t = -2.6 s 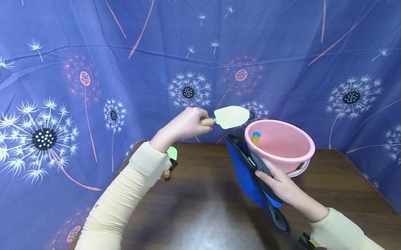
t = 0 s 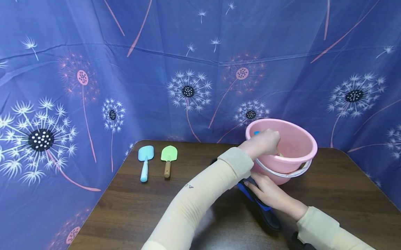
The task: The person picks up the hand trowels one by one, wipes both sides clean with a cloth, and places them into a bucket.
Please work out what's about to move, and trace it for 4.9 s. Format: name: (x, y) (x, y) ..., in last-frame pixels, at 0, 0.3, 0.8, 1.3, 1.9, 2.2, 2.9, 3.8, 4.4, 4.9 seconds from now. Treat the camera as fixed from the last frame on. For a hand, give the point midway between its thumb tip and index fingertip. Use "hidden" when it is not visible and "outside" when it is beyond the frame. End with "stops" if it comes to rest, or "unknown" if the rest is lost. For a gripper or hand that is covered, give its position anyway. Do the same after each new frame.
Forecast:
blue and gray cloth: (252, 194) (252, 195) (252, 194) (253, 194) (256, 190) (257, 188) (263, 187) (266, 184) (265, 187) (262, 187)
left hand: (282, 153) (281, 153) (281, 152) (281, 151) (280, 145) (280, 146) (258, 156) (185, 167) (168, 169) (170, 171)
right hand: (248, 179) (249, 180) (250, 180) (251, 179) (254, 173) (257, 177) (264, 173) (274, 175) (272, 179) (270, 179)

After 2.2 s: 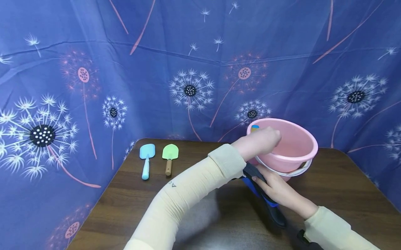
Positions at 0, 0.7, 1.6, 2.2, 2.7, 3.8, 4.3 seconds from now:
blue and gray cloth: (256, 186) (262, 185) (264, 182) (263, 184) stops
left hand: (279, 145) (256, 154) (186, 164) (169, 166) (172, 168) (172, 168) (167, 163)
right hand: (256, 175) (263, 172) (272, 173) (271, 177) stops

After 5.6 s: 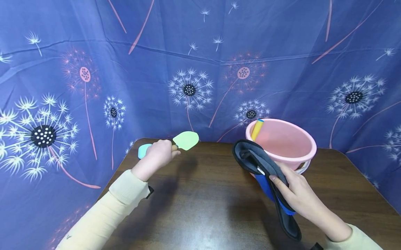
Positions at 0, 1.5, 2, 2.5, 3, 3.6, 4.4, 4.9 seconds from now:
green hand trowel with wooden handle: (181, 143) (224, 170) (255, 185) (251, 187) (250, 191) (224, 172) (215, 169) (210, 164)
blue and gray cloth: (266, 177) (260, 163) (239, 175) (232, 179) (231, 183) (237, 186) (243, 186) (245, 186)
left hand: (178, 155) (210, 179) (219, 182) (225, 181) (223, 182) (216, 181) (203, 175) (198, 171)
right hand: (275, 170) (274, 158) (261, 167) (248, 178) (244, 186) (249, 184) (256, 186) (259, 185)

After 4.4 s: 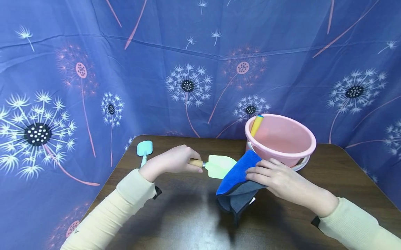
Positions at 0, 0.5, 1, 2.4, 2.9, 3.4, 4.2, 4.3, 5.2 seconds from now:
green hand trowel with wooden handle: (214, 166) (209, 162) (205, 159) (212, 166) (213, 169) (219, 169) (215, 171) (214, 170) (206, 166)
blue and gray cloth: (242, 183) (244, 182) (244, 181) (226, 181) (227, 183) (233, 185) (244, 186) (245, 187) (253, 189)
left hand: (202, 172) (197, 168) (194, 166) (215, 174) (216, 175) (214, 176) (206, 176) (204, 175) (193, 173)
right hand: (256, 183) (258, 182) (259, 178) (238, 181) (239, 183) (242, 185) (252, 188) (253, 188) (265, 186)

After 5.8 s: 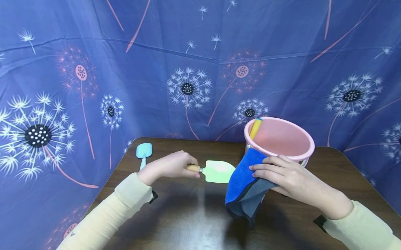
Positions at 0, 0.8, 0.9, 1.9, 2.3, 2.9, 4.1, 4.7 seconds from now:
green hand trowel with wooden handle: (211, 171) (215, 172) (215, 172) (213, 174) (219, 175) (216, 176) (212, 163) (220, 153)
blue and gray cloth: (249, 184) (234, 180) (234, 180) (231, 189) (234, 189) (242, 192) (246, 198) (243, 187)
left hand: (199, 177) (211, 180) (211, 180) (216, 182) (214, 182) (205, 182) (199, 170) (205, 161)
right hand: (264, 183) (244, 180) (243, 181) (241, 190) (245, 191) (252, 194) (259, 193) (252, 179)

